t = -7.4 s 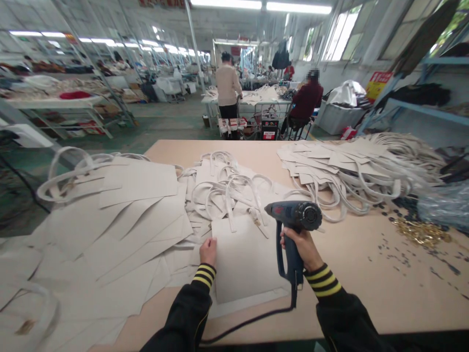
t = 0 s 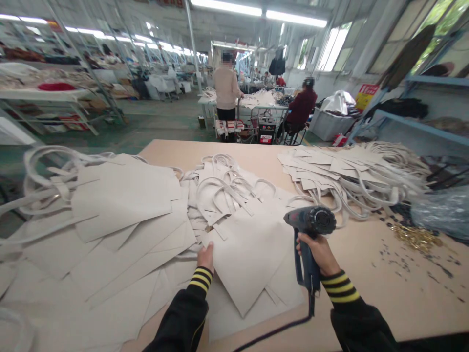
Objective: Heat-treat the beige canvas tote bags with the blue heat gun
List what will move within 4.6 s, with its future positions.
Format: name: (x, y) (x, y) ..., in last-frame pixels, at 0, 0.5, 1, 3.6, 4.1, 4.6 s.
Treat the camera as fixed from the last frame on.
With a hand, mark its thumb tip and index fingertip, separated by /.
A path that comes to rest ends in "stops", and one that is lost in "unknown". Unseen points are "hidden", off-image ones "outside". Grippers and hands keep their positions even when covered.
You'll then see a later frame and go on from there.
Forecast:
blue heat gun: (310, 228) (298, 306) (271, 269) (278, 255) (291, 233) (304, 213)
beige canvas tote bag: (248, 252) (183, 226) (96, 190) hidden hidden hidden
beige canvas tote bag: hidden hidden hidden (248, 254) (248, 254) (272, 255)
right hand: (297, 234)/(300, 243) (297, 334)/(289, 344) (262, 286)/(260, 291) (268, 265)/(267, 265) (280, 239)/(279, 247) (293, 214)/(292, 219)

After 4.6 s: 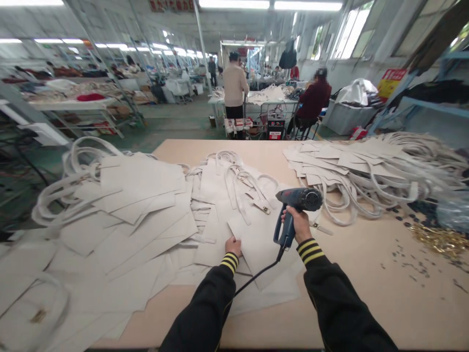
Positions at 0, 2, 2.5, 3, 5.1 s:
blue heat gun: (298, 205) (279, 244) (244, 203) (256, 201) (241, 312)
beige canvas tote bag: (262, 244) hidden (120, 196) stops
beige canvas tote bag: hidden (229, 228) (229, 228) (239, 231) hidden
right hand: (287, 207)/(286, 212) (266, 250)/(268, 250) (236, 210)/(238, 216) (245, 208)/(248, 212) (227, 333)/(232, 351)

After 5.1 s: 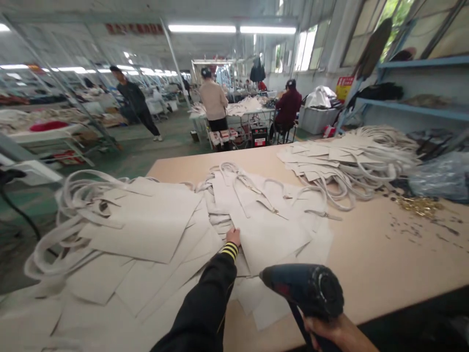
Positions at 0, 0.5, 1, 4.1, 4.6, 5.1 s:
blue heat gun: (306, 294) (335, 249) (253, 200) hidden (335, 246) (261, 207)
beige canvas tote bag: hidden (244, 235) (244, 235) hidden hidden (120, 207)
right hand: (304, 313)/(309, 331) (323, 259)/(320, 262) (248, 211)/(251, 216) unknown

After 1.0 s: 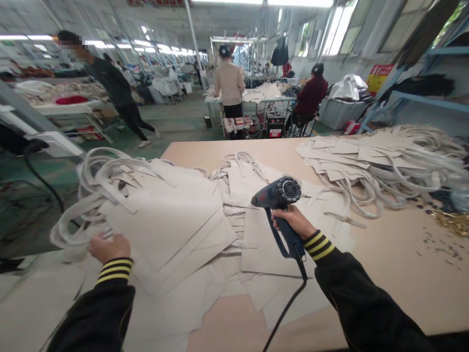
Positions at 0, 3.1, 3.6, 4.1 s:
blue heat gun: (278, 200) hidden (378, 268) (287, 209)
beige canvas tote bag: (161, 217) (173, 226) (173, 226) hidden
beige canvas tote bag: (267, 242) hidden hidden (143, 193)

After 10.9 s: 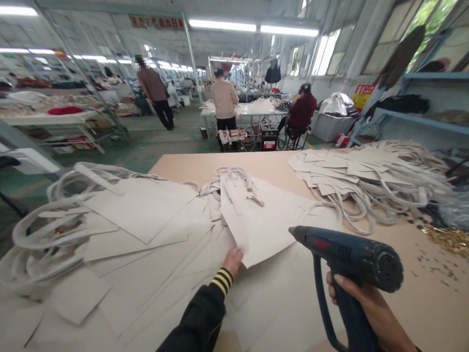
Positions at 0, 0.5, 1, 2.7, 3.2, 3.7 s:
blue heat gun: (349, 265) (283, 262) (322, 269) outside (396, 300) (323, 239)
beige canvas tote bag: (267, 223) (279, 296) (281, 294) (298, 304) (219, 198) (124, 207)
left hand: (242, 250)/(241, 253) (253, 307)/(253, 314) (251, 309)/(253, 312) (249, 291)/(251, 297) (191, 167)/(191, 171) unknown
right hand: (335, 274)/(328, 277) (277, 280)/(279, 286) (315, 286)/(316, 290) outside (379, 313)/(368, 314) (311, 250)/(308, 254)

